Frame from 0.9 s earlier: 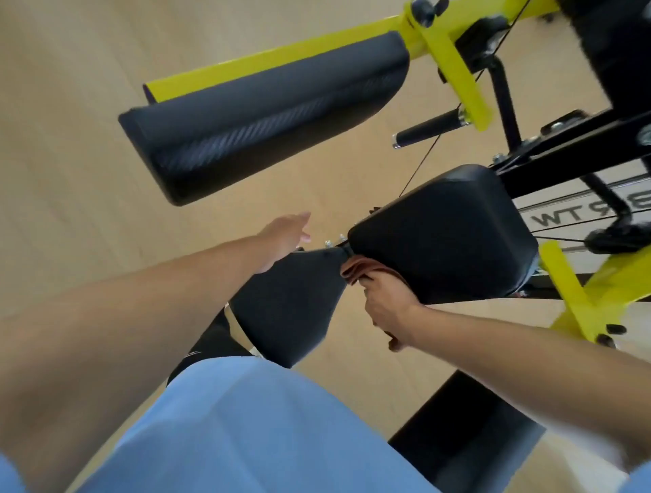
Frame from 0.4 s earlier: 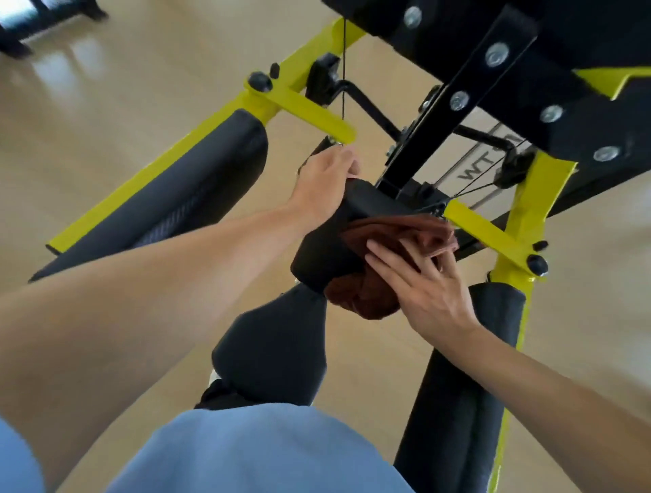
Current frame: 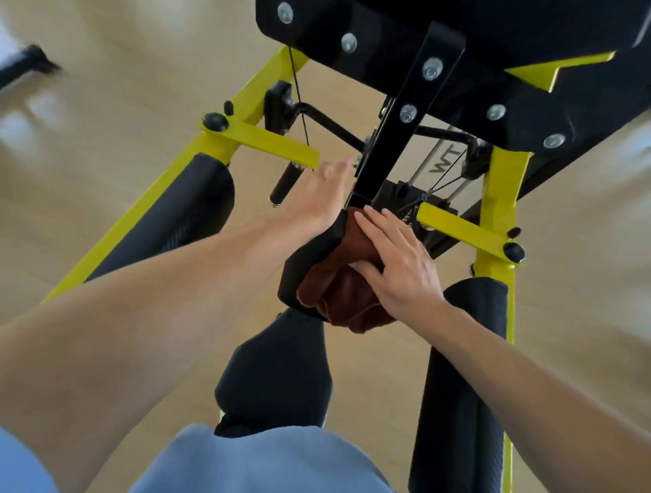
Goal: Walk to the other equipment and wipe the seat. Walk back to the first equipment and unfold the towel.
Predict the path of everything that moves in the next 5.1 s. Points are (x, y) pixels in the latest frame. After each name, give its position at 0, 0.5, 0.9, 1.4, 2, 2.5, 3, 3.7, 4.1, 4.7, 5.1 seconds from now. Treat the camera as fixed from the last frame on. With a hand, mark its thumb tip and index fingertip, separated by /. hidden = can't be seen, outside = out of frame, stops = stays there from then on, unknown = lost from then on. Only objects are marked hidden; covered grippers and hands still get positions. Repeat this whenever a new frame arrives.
brown towel: (346, 280) (328, 277) (303, 276) (287, 296) (363, 282) (343, 301) (324, 319) (284, 362) (335, 471) outside outside
left hand: (347, 154)/(346, 179) (258, 206)/(278, 228) (208, 262)/(218, 269) (245, 240)/(262, 252) (350, 160)/(358, 202) (362, 209)/(353, 219) (328, 202)/(336, 190) (276, 286)/(276, 299) (332, 419)/(325, 423) outside outside
right hand: (351, 255)/(359, 210) (283, 241)/(295, 222) (303, 309)/(300, 294) (303, 349)/(300, 319) (373, 275)/(403, 236) (391, 297)/(393, 284) (350, 321)/(336, 302) (308, 338)/(294, 347) (355, 466)/(358, 465) outside outside

